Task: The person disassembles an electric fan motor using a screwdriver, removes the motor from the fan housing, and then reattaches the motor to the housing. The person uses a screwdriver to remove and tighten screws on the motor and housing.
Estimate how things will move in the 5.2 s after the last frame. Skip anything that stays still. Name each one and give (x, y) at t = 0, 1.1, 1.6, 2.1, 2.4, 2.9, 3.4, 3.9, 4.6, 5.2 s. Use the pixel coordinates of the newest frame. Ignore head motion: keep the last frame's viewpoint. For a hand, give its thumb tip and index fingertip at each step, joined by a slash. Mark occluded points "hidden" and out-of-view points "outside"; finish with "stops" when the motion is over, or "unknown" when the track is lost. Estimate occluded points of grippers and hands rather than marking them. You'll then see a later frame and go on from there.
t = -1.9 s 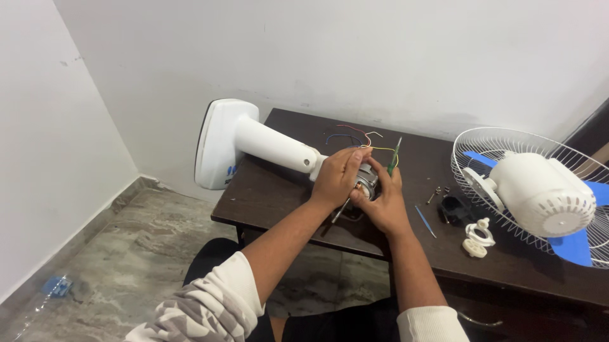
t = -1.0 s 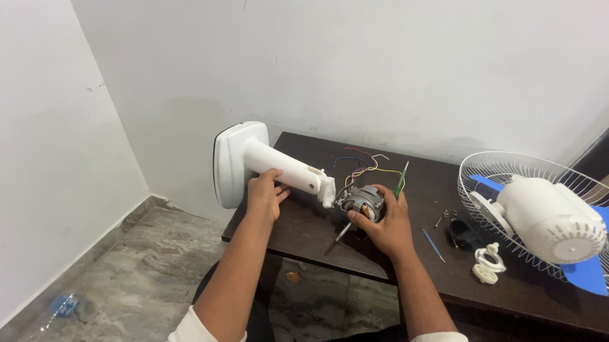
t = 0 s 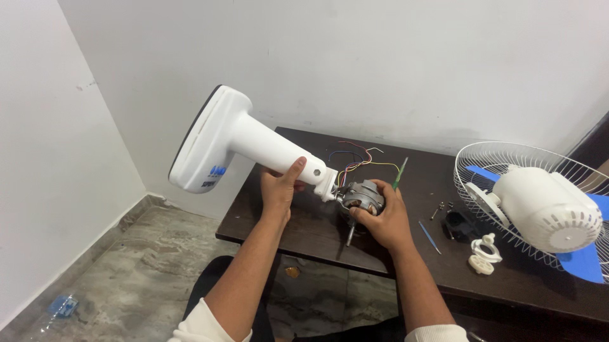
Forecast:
white fan stand with base: (244, 139) (241, 149) (250, 152) (252, 154) (254, 159) (247, 152) (242, 155) (245, 156) (248, 159) (246, 162)
grey metal fan motor with wires: (363, 199) (366, 199) (370, 193) (374, 190) (374, 193) (363, 173) stops
green-handled screwdriver: (399, 178) (403, 180) (412, 183) (409, 181) (408, 182) (418, 190) (386, 193) (388, 202) stops
white knob bolt: hidden (304, 190) (307, 189) (315, 185) (316, 185) (310, 180) stops
left hand: (304, 159)/(296, 161) (298, 175)/(286, 159) (297, 168)/(292, 163) (299, 173)/(299, 165) (300, 174)/(300, 165) (296, 171)/(293, 159) (294, 168)/(286, 157) (295, 172)/(287, 160) stops
right hand: (355, 211)/(371, 184) (362, 199)/(378, 182) (362, 194)/(391, 178) (371, 188)/(390, 174) (371, 188)/(391, 174) (395, 186)/(393, 189) (379, 205)/(385, 203) (345, 196)/(341, 210) (318, 172)/(313, 182) (316, 173)/(311, 181)

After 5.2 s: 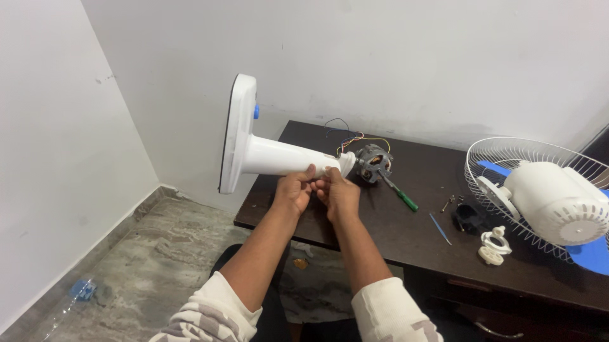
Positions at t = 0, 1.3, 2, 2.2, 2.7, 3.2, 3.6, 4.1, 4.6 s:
white knob bolt: (321, 175) (331, 179) stops
right hand: (329, 168)/(325, 176) (344, 170)/(334, 194) (329, 183)/(338, 185) (342, 184)/(335, 178) (331, 187)/(328, 185) (332, 189)/(329, 177) (328, 182)/(338, 178) (333, 180)/(339, 177) (340, 176)/(354, 165)

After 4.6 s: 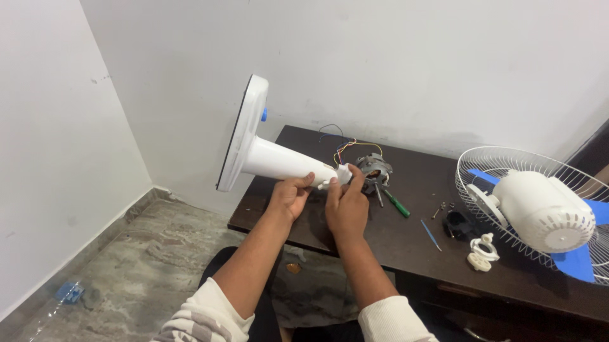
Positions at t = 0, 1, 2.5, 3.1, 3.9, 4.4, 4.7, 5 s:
right hand: (334, 180)/(348, 169) (320, 194)/(319, 194) (325, 194)/(340, 168) (320, 195)/(317, 184) (329, 186)/(336, 177) (327, 189)/(322, 178) (318, 189)/(323, 181) (330, 186)/(333, 176)

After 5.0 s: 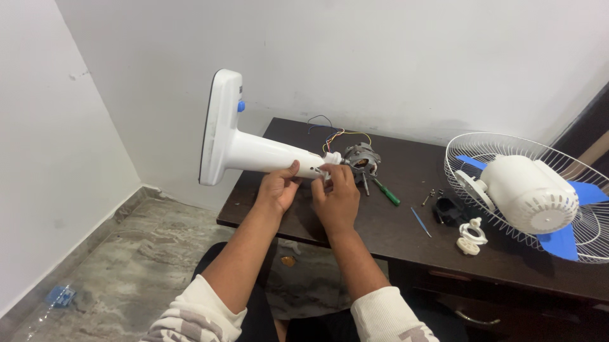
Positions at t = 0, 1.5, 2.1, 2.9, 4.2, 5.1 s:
green-handled screwdriver: (385, 191) (385, 191) (389, 182) (429, 180) (339, 183) (332, 187)
white knob bolt: (324, 179) hidden (411, 179) stops
left hand: (295, 164)/(288, 153) (296, 161)/(291, 153) (292, 157)/(289, 149) (297, 168)/(292, 155) (307, 171)/(309, 163) (304, 166)/(306, 160)
right hand: (319, 177)/(322, 166) (391, 169)/(391, 167) (388, 185)/(392, 185) (401, 174)/(402, 175) (332, 179)/(333, 178) (331, 179)/(330, 182)

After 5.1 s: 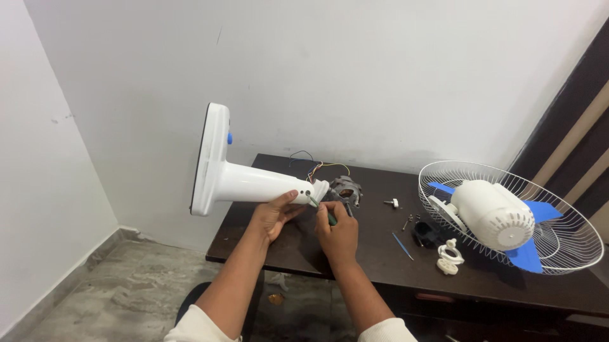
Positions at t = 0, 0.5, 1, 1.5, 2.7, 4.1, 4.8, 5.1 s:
white fan stand with base: (234, 181) (234, 179) (236, 176) (238, 174) (249, 173) stops

